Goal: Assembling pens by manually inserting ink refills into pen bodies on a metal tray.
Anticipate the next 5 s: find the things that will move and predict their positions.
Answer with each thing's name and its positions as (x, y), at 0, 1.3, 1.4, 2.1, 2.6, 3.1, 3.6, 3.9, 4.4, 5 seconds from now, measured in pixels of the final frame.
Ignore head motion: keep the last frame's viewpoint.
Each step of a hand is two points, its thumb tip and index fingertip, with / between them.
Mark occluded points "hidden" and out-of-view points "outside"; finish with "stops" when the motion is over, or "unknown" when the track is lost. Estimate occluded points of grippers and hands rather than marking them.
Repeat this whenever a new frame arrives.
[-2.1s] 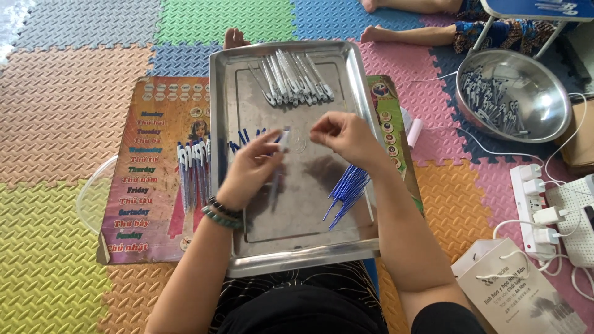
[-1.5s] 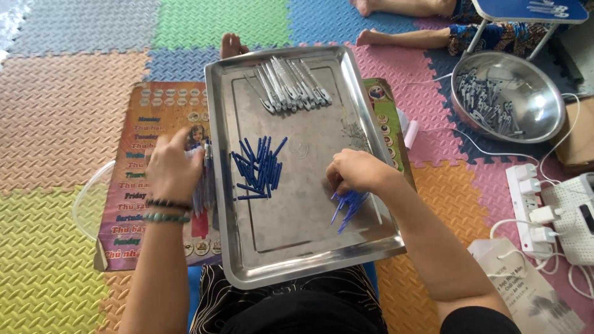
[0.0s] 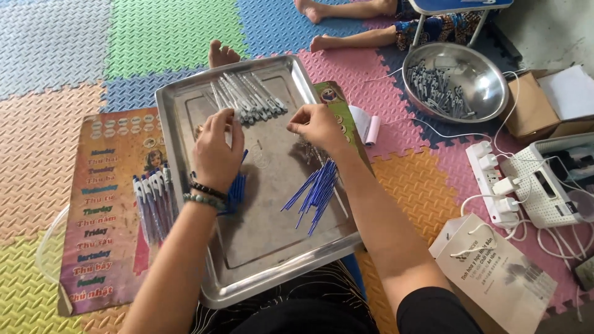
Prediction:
clear pen barrel with white clip: hidden (260, 178) (258, 178) (257, 176) (272, 186) (268, 188) (265, 185) (221, 161) (237, 169) (271, 187)
thin blue ink refill: hidden hidden hidden (291, 190) (299, 121) (294, 128) (266, 179) (222, 166) (239, 176) (271, 190)
left hand: (235, 121)/(231, 110) (258, 165)/(260, 152) (256, 164)/(257, 151) (255, 163)/(250, 144) (274, 176)/(276, 156) (271, 175)/(277, 159) (265, 172)/(271, 155) (208, 150)/(201, 126) (229, 156)/(225, 137) (270, 173)/(273, 155)
right hand: (287, 129)/(292, 123) (268, 153)/(266, 149) (276, 169)/(274, 163) (287, 192)/(285, 184) (302, 117)/(317, 91) (299, 120)/(312, 97) (272, 144)/(270, 143) (257, 158)/(253, 148) (250, 195)/(254, 185) (275, 133)/(281, 122)

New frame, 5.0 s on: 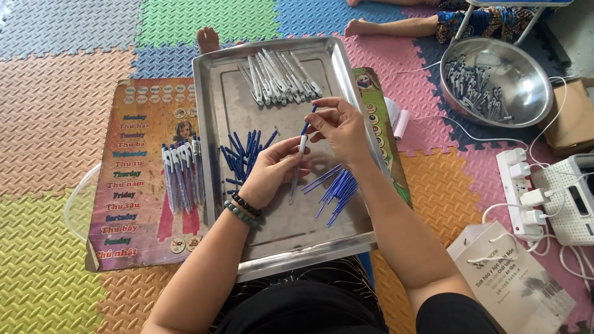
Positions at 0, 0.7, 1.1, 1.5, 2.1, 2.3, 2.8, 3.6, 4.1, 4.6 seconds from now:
clear pen barrel with white clip: (298, 169) (298, 167) (293, 167) (292, 167) (182, 174) (183, 180) hidden hidden hidden hidden
clear pen barrel with white clip: hidden hidden hidden hidden hidden hidden hidden (300, 164) (295, 170) (284, 163)
dark blue pen plunger: (309, 120) (308, 129) (303, 132) (300, 134) hidden hidden hidden hidden hidden hidden
left hand: (299, 155)/(303, 137) (300, 155)/(303, 138) (294, 150)/(300, 137) (294, 149)/(300, 137) (181, 147)/(170, 127) (188, 160)/(173, 143) (254, 106)/(259, 80) (304, 151)/(307, 138) (301, 162)/(305, 144) (283, 150)/(288, 132)
right hand: (309, 114)/(316, 103) (311, 114)/(313, 113) (305, 123)/(305, 126) (302, 126)/(304, 130) (344, 152)/(337, 146) (342, 154)/(342, 151) (336, 127)/(331, 112) (323, 112)/(330, 108) (307, 134)/(311, 128) (328, 185)/(325, 177)

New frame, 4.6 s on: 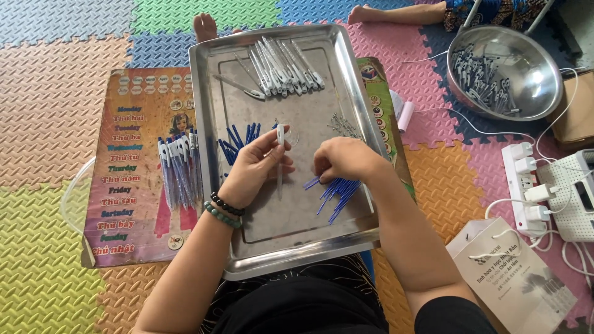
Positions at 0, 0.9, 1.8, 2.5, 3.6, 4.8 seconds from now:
clear pen barrel with white clip: (280, 161) (278, 156) (256, 144) (274, 154) (290, 166) hidden
thin blue ink refill: (322, 177) (278, 160) hidden (275, 159) (289, 170) hidden
left hand: (280, 148)/(285, 128) (270, 140)/(274, 119) (254, 132)/(247, 102) (268, 141)/(270, 123) (287, 153)/(294, 140) (227, 138)/(212, 106)
right hand: (326, 183)/(323, 175) (314, 160)/(313, 158) (291, 120)/(287, 101) (289, 133)/(285, 131) (298, 121)/(297, 114) (303, 123)/(301, 114)

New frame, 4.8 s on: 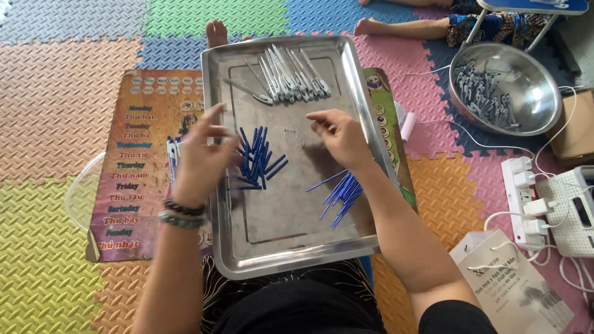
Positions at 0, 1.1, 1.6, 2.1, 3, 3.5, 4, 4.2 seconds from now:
clear pen barrel with white clip: (250, 92) (250, 92) (272, 129) (292, 163) (280, 155) (295, 173) stops
thin blue ink refill: (327, 180) (327, 180) (327, 180) (327, 180) (320, 171) (324, 111) (311, 123) (298, 144)
left hand: (236, 137)/(223, 106) (219, 102)/(221, 95) (249, 98)/(260, 89) (296, 152)/(299, 139) (273, 141)/(279, 126) (292, 160)/(300, 146) (291, 163)/(299, 144) (289, 161)/(297, 141)
right hand: (310, 126)/(308, 116) (302, 140)/(305, 140) (310, 137)/(312, 135) (305, 123)/(309, 117) (321, 173)/(320, 169) (328, 106)/(345, 81) (314, 115)/(323, 93) (302, 128)/(307, 110)

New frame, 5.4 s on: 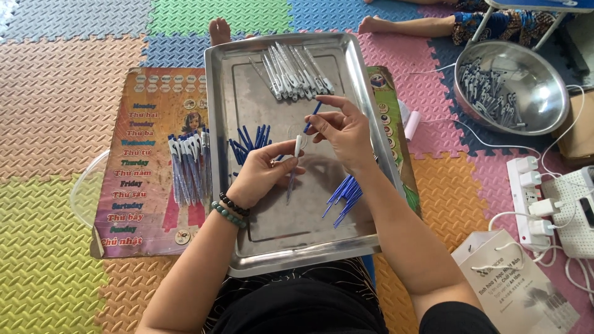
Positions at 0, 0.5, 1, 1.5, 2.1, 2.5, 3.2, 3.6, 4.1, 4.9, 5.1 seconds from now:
clear pen barrel with white clip: hidden hidden hidden hidden hidden hidden hidden hidden hidden (292, 136) (298, 162)
dark blue pen plunger: (313, 116) (304, 132) (298, 134) (298, 137) (301, 139) (302, 139) hidden hidden hidden hidden hidden
small metal spring: hidden hidden hidden hidden hidden hidden hidden hidden hidden (333, 108) (313, 119)
left hand: (295, 162)/(297, 142) (297, 164)/(300, 145) (294, 160)/(298, 143) (293, 161)/(300, 144) (293, 165)/(301, 148) (292, 165)/(301, 148) (224, 138)/(214, 110) (210, 133)/(193, 113) (268, 88)/(275, 83) (292, 117)/(295, 103) (303, 149)/(306, 135)
right hand: (313, 118)/(320, 98) (307, 122)/(306, 115) (300, 129)/(300, 130) (300, 130)/(298, 132) (302, 131)/(305, 137) (302, 130)/(301, 131) (343, 106)/(344, 98) (339, 133)/(341, 131) (345, 128)/(341, 122) (333, 105)/(339, 101) (317, 118)/(323, 113)

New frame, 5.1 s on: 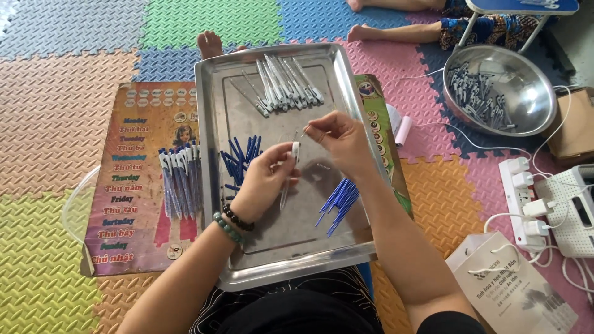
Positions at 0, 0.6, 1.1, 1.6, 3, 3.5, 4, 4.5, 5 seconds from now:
clear pen barrel with white clip: (289, 174) (283, 174) (269, 168) (274, 169) (288, 177) (276, 168) (264, 163) (280, 176) (281, 176)
thin blue ink refill: hidden hidden hidden (324, 210) (314, 122) (276, 172) (265, 168) (279, 180) (281, 180)
dark blue pen plunger: hidden hidden hidden hidden hidden hidden hidden (295, 121) (291, 137)
left hand: (293, 161)/(296, 147) (286, 163)/(290, 147) (276, 159)/(271, 139) (278, 157)/(279, 141) (289, 172)/(295, 151) (272, 163)/(276, 142) (256, 152)/(257, 129) (279, 166)/(281, 146) (281, 168)/(285, 148)
right hand: (306, 130)/(312, 125) (305, 145)/(302, 136) (310, 181)/(310, 172) (331, 207)/(333, 200) (331, 93)/(325, 84) (282, 129)/(273, 126) (271, 178)/(276, 173) (296, 121)/(302, 104) (289, 124)/(297, 117)

